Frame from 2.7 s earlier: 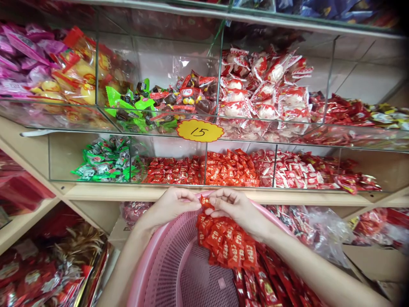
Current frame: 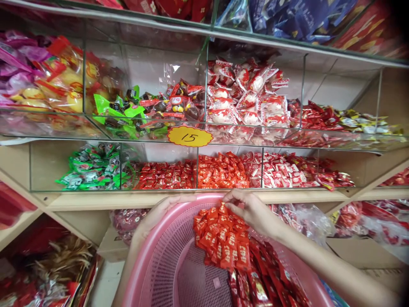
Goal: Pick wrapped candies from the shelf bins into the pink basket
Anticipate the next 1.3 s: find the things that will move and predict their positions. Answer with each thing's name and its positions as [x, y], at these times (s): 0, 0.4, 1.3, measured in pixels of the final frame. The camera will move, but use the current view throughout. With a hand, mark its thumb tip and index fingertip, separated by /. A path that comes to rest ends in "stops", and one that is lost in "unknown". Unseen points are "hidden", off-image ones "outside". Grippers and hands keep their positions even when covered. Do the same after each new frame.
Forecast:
small orange wrapped candy: [222, 206] [207, 200] [186, 201]
right hand: [228, 204]/[223, 204] [212, 196]/[211, 193] [187, 204]/[193, 202]

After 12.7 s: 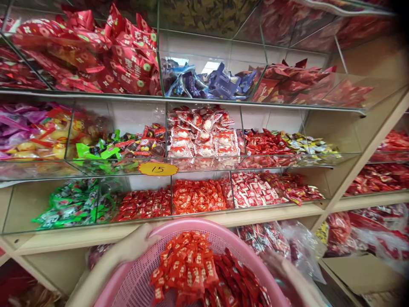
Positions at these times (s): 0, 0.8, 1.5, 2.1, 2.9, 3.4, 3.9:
pink plastic basket: [190, 281] [195, 291] outside [190, 303] [197, 294] [193, 304] [190, 303]
handful of orange wrapped candies: hidden hidden hidden hidden hidden [209, 195] [165, 262]
left hand: [164, 235]/[166, 232] [163, 239]/[167, 236] [162, 238]/[169, 234] [160, 237]/[169, 226] [164, 238]/[164, 240] [158, 241]/[157, 244] [154, 242]/[152, 248]
right hand: [286, 254]/[269, 241] [204, 210]/[210, 211] [165, 266]/[172, 269] [180, 247]/[185, 243] [218, 196]/[215, 198] [207, 197]/[209, 200] [165, 269]/[170, 270]

